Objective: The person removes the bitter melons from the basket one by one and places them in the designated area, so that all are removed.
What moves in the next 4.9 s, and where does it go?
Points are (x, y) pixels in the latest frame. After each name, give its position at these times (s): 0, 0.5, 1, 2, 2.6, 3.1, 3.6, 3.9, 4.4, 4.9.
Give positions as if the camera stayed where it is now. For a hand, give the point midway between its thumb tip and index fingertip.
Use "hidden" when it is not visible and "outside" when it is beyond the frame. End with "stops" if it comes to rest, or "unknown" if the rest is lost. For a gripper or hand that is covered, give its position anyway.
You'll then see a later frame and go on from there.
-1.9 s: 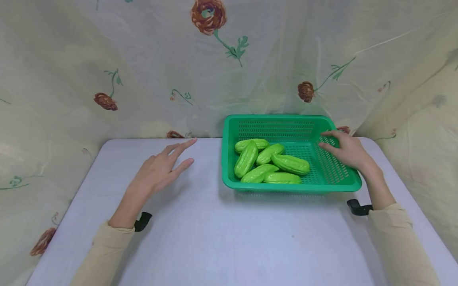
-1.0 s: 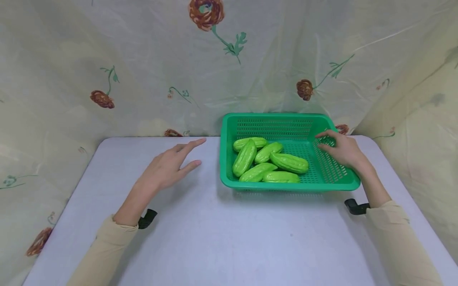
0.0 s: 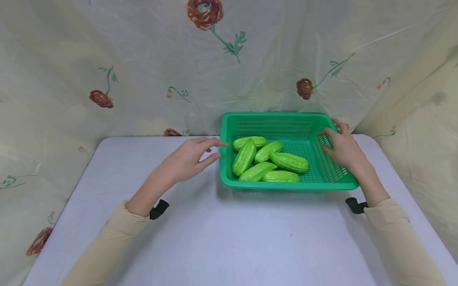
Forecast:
green bitter melon: (244, 157) (244, 157) (244, 157) (244, 157) (244, 157) (244, 157) (244, 158) (244, 156) (246, 149) (216, 141)
left hand: (229, 152) (241, 149) (251, 143) (259, 135) (261, 136) (260, 140) (259, 144) (258, 142) (255, 135) (218, 127)

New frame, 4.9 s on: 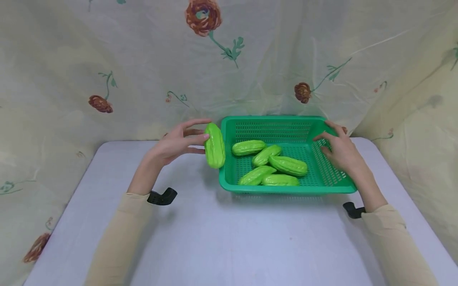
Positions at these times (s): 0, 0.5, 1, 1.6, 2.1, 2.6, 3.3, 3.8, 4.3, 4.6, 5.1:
green bitter melon: (215, 145) (201, 155) (203, 157) (205, 154) (203, 150) stops
left hand: (217, 131) (204, 140) (208, 143) (211, 141) (211, 141) (210, 127) (257, 128) (279, 137) (288, 153) (289, 159) (286, 169)

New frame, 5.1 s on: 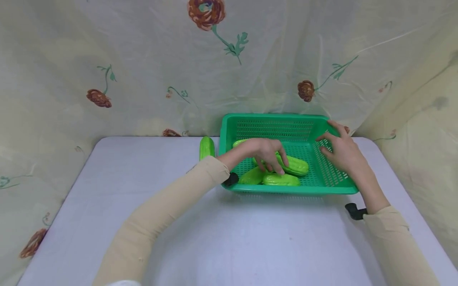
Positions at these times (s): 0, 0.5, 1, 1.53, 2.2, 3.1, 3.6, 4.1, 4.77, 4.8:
green bitter melon: (281, 180) (281, 180) (280, 180) (278, 177) (279, 173) (268, 168) (244, 156) (199, 133) (185, 143) (185, 144)
left hand: (288, 168) (286, 171) (283, 172) (282, 169) (280, 165) (264, 160) (240, 150) (199, 131) (189, 141) (189, 141)

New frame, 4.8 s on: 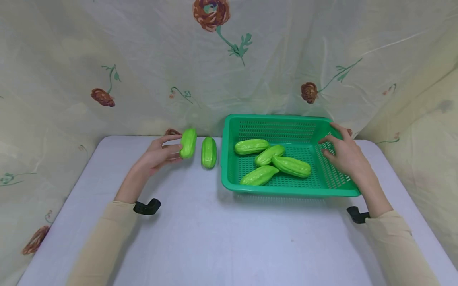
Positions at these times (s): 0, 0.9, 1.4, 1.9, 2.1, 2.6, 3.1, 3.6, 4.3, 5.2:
green bitter melon: (188, 144) (198, 152) (197, 153) stops
left hand: (191, 141) (198, 149) (197, 149) (196, 136) (203, 133) (225, 130) (251, 129) (270, 133) (278, 149) (276, 167)

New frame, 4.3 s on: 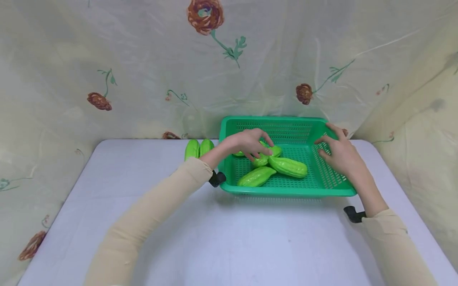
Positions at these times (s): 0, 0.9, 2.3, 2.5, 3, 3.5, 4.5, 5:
green bitter melon with pointed tip: (256, 177) (256, 178) (261, 169) (259, 163) (251, 144) (219, 140) (176, 147) (176, 153)
left hand: (275, 149) (273, 168) (271, 158) (269, 152) (256, 134) (223, 130) (180, 139) (181, 143)

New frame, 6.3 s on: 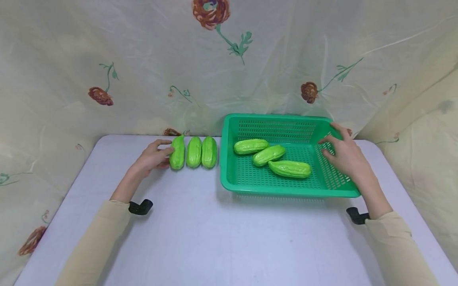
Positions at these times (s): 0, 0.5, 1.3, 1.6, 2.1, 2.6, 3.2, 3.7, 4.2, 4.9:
left hand: (181, 145) (180, 143) (197, 130) (216, 129) (236, 126) (257, 126) (271, 128) (271, 129) (270, 132) (267, 141)

